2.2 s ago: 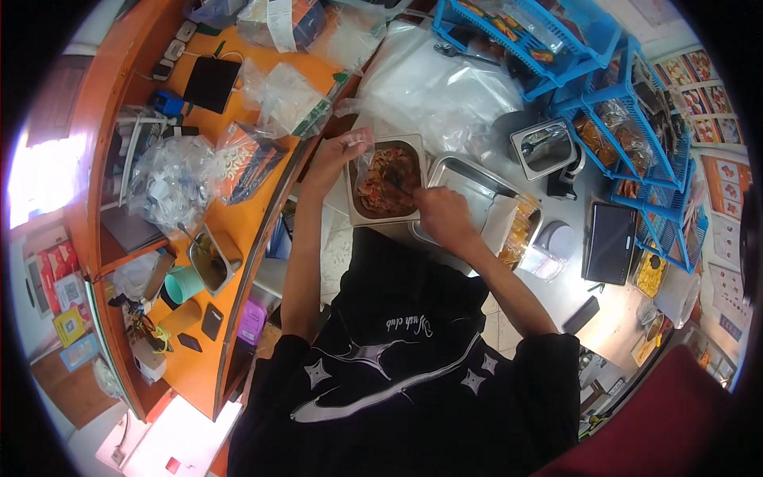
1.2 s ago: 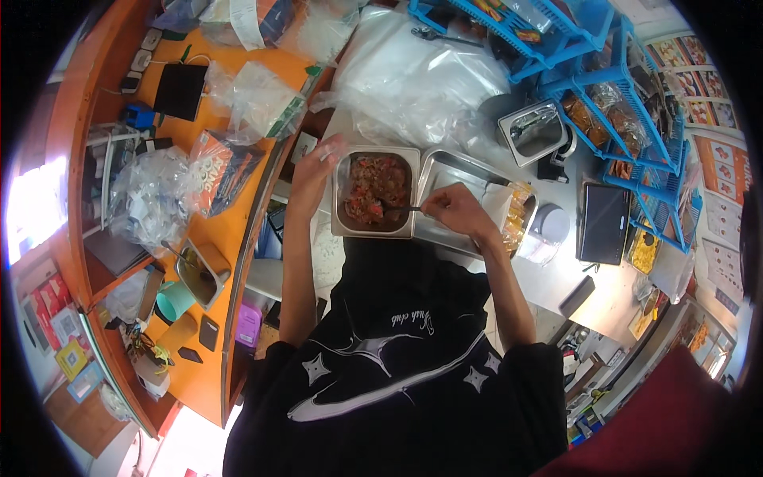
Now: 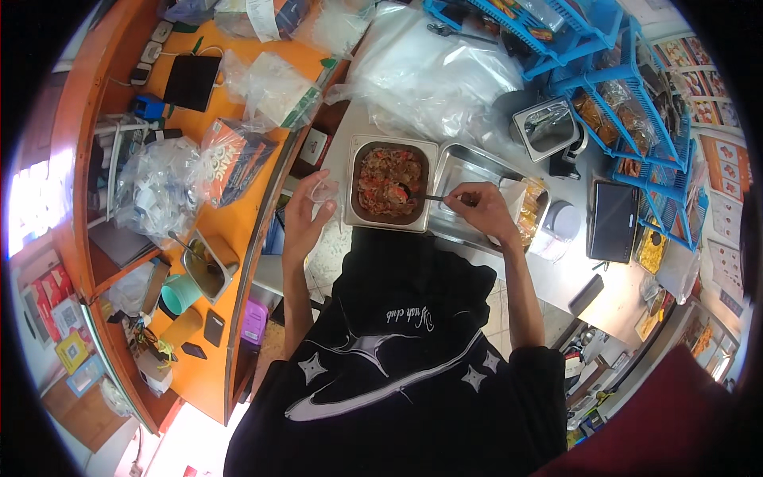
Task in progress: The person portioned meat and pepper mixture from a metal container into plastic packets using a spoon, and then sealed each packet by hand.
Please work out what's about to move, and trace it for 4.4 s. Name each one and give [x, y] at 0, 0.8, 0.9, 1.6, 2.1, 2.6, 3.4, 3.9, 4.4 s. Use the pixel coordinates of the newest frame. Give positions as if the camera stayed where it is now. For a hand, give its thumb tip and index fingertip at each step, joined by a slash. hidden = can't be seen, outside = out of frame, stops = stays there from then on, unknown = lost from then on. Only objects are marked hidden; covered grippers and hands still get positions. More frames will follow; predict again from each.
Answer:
black long-handled spoon: [427, 197] [474, 209] [476, 212] [460, 221] [471, 221] [472, 215] [506, 219] stops
small clear zip packet: [324, 192] [384, 206] [385, 207] [408, 200] [414, 193] [436, 199] [441, 207] [433, 205] [427, 206]
left hand: [337, 205]/[330, 177] [402, 230]/[389, 176] [403, 232]/[386, 187] [429, 217]/[404, 195] [447, 199]/[408, 187] [460, 216]/[430, 192] [456, 229]/[430, 189] [448, 224]/[434, 183] [444, 224]/[431, 181]
right hand: [448, 202]/[451, 201] [498, 216]/[504, 216] [499, 217]/[506, 216] [486, 253]/[494, 250] [504, 274]/[509, 261] [510, 251]/[505, 236] [544, 240]/[548, 223] [554, 233]/[560, 223] [555, 233]/[562, 231]

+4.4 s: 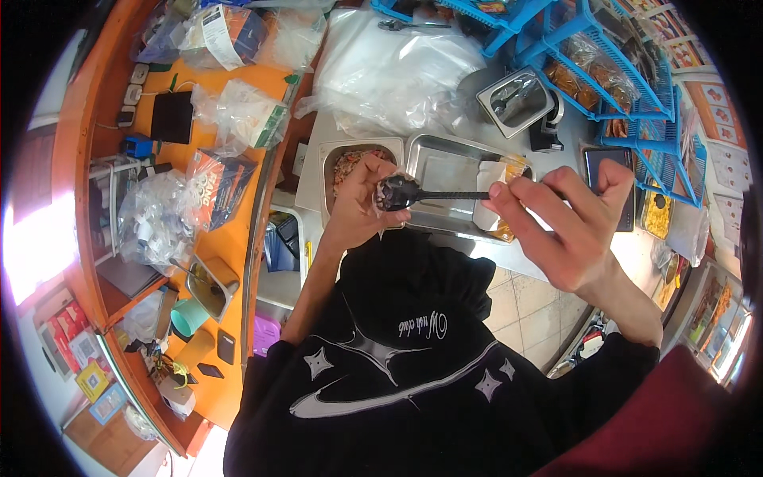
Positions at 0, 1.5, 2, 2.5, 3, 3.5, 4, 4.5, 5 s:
black long-handled spoon: [459, 196] hidden [404, 180] stops
small clear zip packet: [389, 199] [391, 219] [409, 228] [412, 234] [427, 227] [474, 170] [480, 160] stops
stack of clear zip packets: [548, 224] [548, 224] [548, 224] [548, 224] [548, 224] [548, 224] [548, 224] [535, 226] [537, 240]
left hand: [408, 215]/[390, 174] [355, 212]/[366, 203] [371, 213]/[381, 210] [390, 221]/[396, 215] [405, 218]/[412, 207] [380, 179]/[386, 171] [382, 177]/[387, 170] [391, 174]/[395, 169] [524, 257]/[558, 206]
right hand: [516, 205]/[518, 200] [412, 207]/[409, 200] [424, 216]/[428, 204] [415, 227]/[417, 217] [438, 222]/[437, 216] [475, 164]/[476, 163] [508, 173]/[519, 160] [556, 233]/[558, 234] [541, 244]/[558, 236]

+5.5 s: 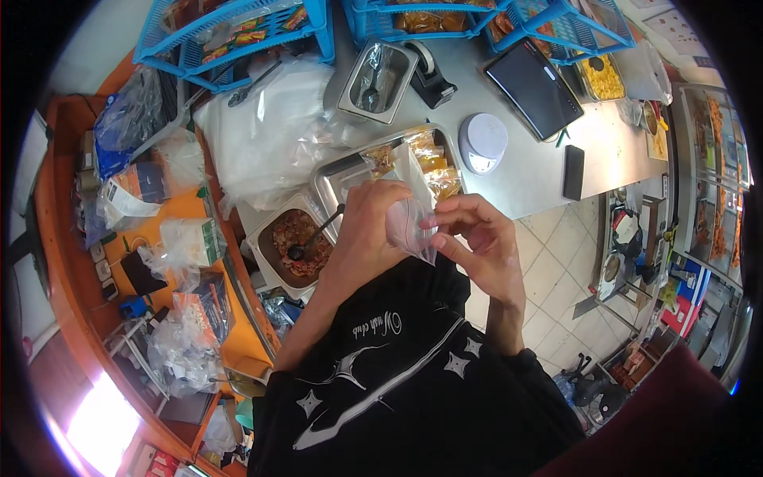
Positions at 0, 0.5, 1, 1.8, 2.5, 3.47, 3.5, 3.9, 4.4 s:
stack of clear zip packets: [411, 228] [416, 223] [410, 181] [343, 134] [316, 133] stops
small clear zip packet: hidden hidden hidden [423, 136] [346, 174] [321, 252] [321, 253] [323, 256] [314, 267]
left hand: [425, 240]/[406, 188] [421, 237]/[428, 189] [413, 213]/[402, 147] [339, 154]/[314, 97] [319, 184]/[319, 201] [326, 254]/[325, 256] [324, 254]/[323, 258] [327, 269]/[322, 272] [337, 281]/[325, 288]
right hand: [437, 232]/[437, 208] [422, 238]/[418, 220] [431, 181]/[428, 175] [427, 130]/[419, 134] [384, 162]/[374, 165] [334, 259]/[335, 256] [334, 261]/[335, 258] [335, 282]/[343, 277] [336, 256]/[329, 242]

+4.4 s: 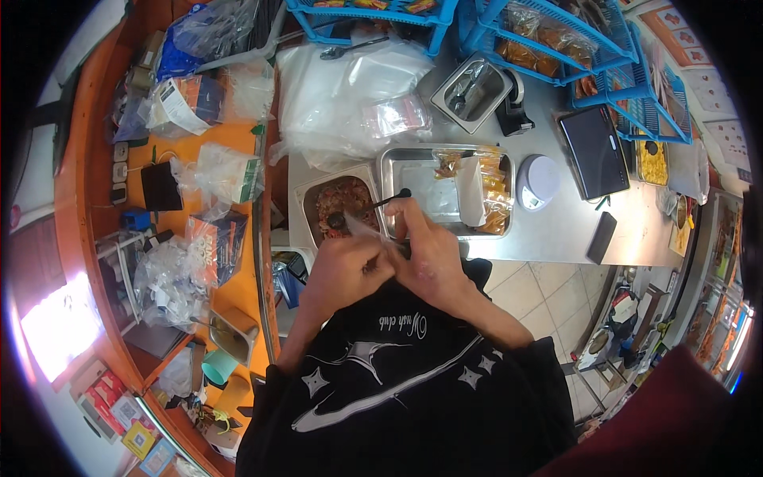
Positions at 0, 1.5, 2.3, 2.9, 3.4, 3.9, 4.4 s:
black long-handled spoon: [373, 206] [346, 211] [355, 232] [367, 215] [367, 206] [354, 218] [345, 238]
small clear zip packet: [371, 236] [322, 276] [327, 282] [311, 279] [305, 270] [318, 274] [318, 273]
left hand: [387, 257]/[372, 260] [338, 287]/[326, 262] [343, 294]/[331, 267] [328, 291]/[315, 263] [320, 280]/[305, 256] [329, 283]/[317, 264] [331, 282]/[317, 261]
right hand: [396, 233]/[398, 216] [366, 213]/[369, 212] [372, 235]/[372, 230] [374, 214]/[380, 213] [383, 206]/[378, 201] [375, 228]/[375, 226] [364, 240]/[366, 240]

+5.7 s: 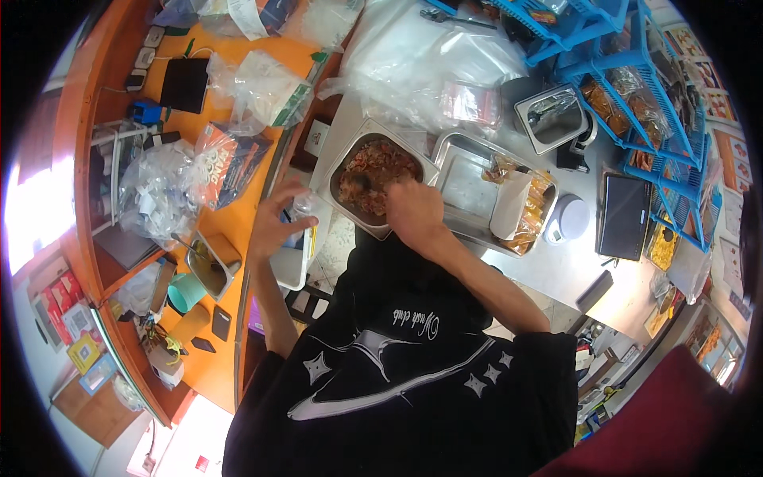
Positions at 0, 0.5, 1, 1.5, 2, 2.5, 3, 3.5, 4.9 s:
black long-handled spoon: [381, 191] [380, 195] [413, 193] [429, 191] [431, 193] [448, 194] [465, 193] [478, 186] [446, 203]
small clear zip packet: [305, 205] [323, 217] [309, 211] [323, 204] [323, 201] [355, 198] [381, 205] [402, 206] [394, 196]
left hand: [312, 219]/[306, 188] [334, 234]/[329, 206] [323, 228]/[307, 193] [343, 221]/[328, 182] [342, 221]/[323, 178] [369, 218]/[362, 171] [393, 231]/[393, 179] [419, 229]/[421, 172] [421, 211]/[407, 187]
right hand: [393, 201]/[394, 202] [392, 203]/[393, 196] [433, 196]/[432, 190] [450, 196]/[448, 191] [451, 198]/[449, 193] [475, 200]/[470, 193] [488, 203]/[482, 194] [477, 200]/[480, 194] [473, 241]/[467, 221]

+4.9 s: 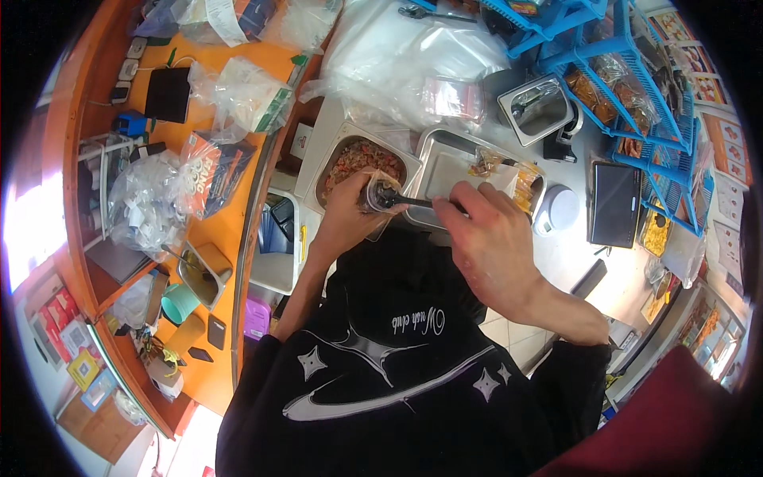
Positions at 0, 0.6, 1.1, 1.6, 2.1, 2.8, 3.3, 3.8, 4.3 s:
black long-handled spoon: [421, 203] [411, 204] [416, 182] [436, 185] stops
small clear zip packet: [377, 197] [369, 194] [321, 187] [339, 198] [342, 210] [300, 186] [304, 182] [315, 187] [318, 186]
left hand: [406, 210]/[390, 186] [393, 205]/[381, 180] [351, 199]/[334, 182] [348, 214]/[335, 184] [359, 223]/[349, 196] [331, 202]/[310, 171] [285, 183]/[293, 163] [297, 184]/[300, 176] [294, 182]/[301, 169]
right hand: [458, 238]/[451, 218] [468, 233]/[451, 212] [445, 198]/[442, 195] [365, 185]/[363, 168] [352, 191]/[352, 184] [370, 177]/[380, 170] [363, 203]/[373, 186] [376, 197]/[383, 191] [424, 194]/[429, 165]

